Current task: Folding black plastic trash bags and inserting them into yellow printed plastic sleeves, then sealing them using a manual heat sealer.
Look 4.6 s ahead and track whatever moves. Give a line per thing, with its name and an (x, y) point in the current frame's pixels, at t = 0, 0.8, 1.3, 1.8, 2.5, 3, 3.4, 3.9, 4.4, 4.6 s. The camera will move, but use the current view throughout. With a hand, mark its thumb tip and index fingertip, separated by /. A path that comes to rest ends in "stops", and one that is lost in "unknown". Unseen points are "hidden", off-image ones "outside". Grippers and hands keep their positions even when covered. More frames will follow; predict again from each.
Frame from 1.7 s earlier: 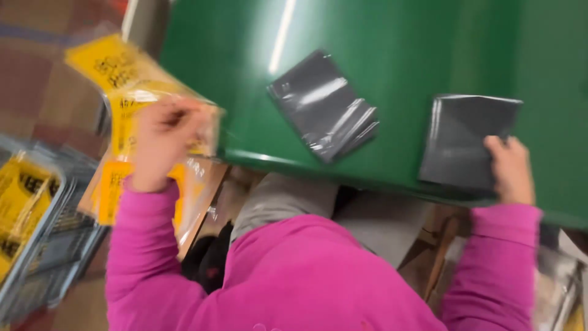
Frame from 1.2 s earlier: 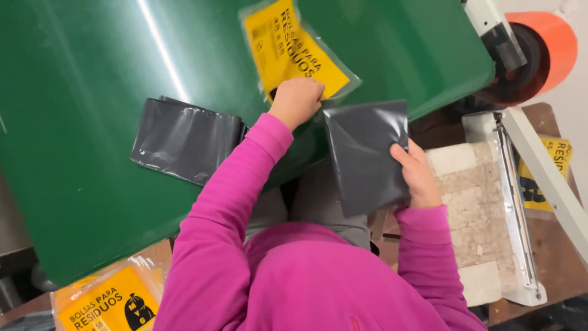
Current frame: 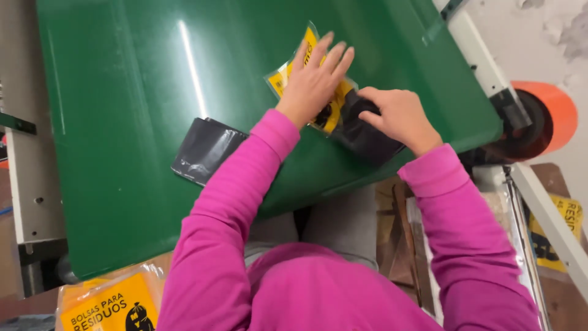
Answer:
folded black trash bags: (367, 131) (388, 91) hidden hidden hidden hidden hidden hidden hidden hidden
folded black trash bags: (210, 152) (210, 152) (210, 152) (225, 152) (270, 137) (265, 142) (255, 162) (311, 197) (260, 190) (263, 186)
yellow printed plastic sleeve: (311, 83) (355, 149) (311, 120) (367, 101) hidden hidden (363, 112) stops
yellow printed plastic sleeve: (110, 306) (110, 306) (110, 306) (110, 306) (110, 306) (116, 318) (42, 269) (221, 123) (208, 117) (214, 109)
left hand: (332, 76)/(347, 51) (330, 114)/(337, 90) unknown
right hand: (362, 114)/(360, 97) (396, 129)/(424, 97) (371, 80)/(375, 77) (413, 77)/(399, 78) (282, 119)/(281, 113) (282, 124)/(280, 118) (273, 146)/(274, 144) (328, 179)/(320, 172) (277, 171)/(271, 164) (269, 162)/(270, 151)

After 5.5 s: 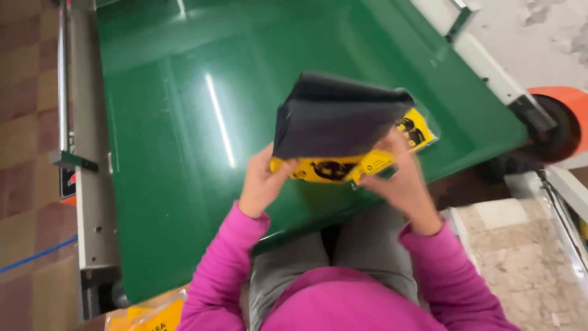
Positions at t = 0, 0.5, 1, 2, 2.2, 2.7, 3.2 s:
folded black trash bags: (338, 118) (423, 214) hidden hidden hidden hidden hidden
yellow printed plastic sleeve: (404, 136) (404, 136) (360, 140) (525, 248) (520, 247) (540, 240) (539, 238)
yellow printed plastic sleeve: (323, 167) (428, 234) (550, 255) (587, 327) (578, 323) outside outside
left hand: (295, 158)/(298, 143) (380, 193)/(403, 179) (383, 95)/(371, 95) (564, 208)/(560, 206) (563, 206)/(555, 205) (580, 260)/outside (577, 277)/outside
right hand: (364, 173)/(383, 129) (441, 230)/(450, 218) (569, 280)/(572, 276) outside outside (575, 288)/outside (573, 282)/outside

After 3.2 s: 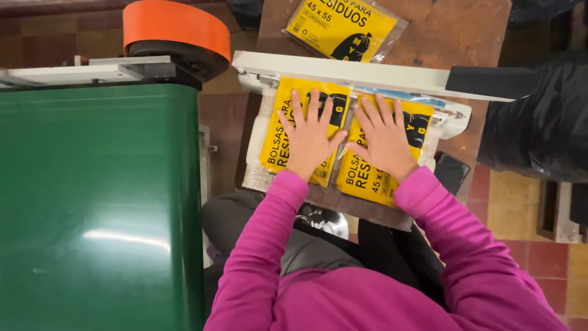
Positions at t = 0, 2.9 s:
yellow printed plastic sleeve: (303, 131) (287, 137)
yellow printed plastic sleeve: (384, 149) (363, 159)
white heat sealer lever with black handle: (379, 75) (327, 74)
left hand: (345, 132)/(329, 98) (312, 201)/(309, 187)
right hand: (345, 145)/(358, 107) (374, 82)/(379, 77)

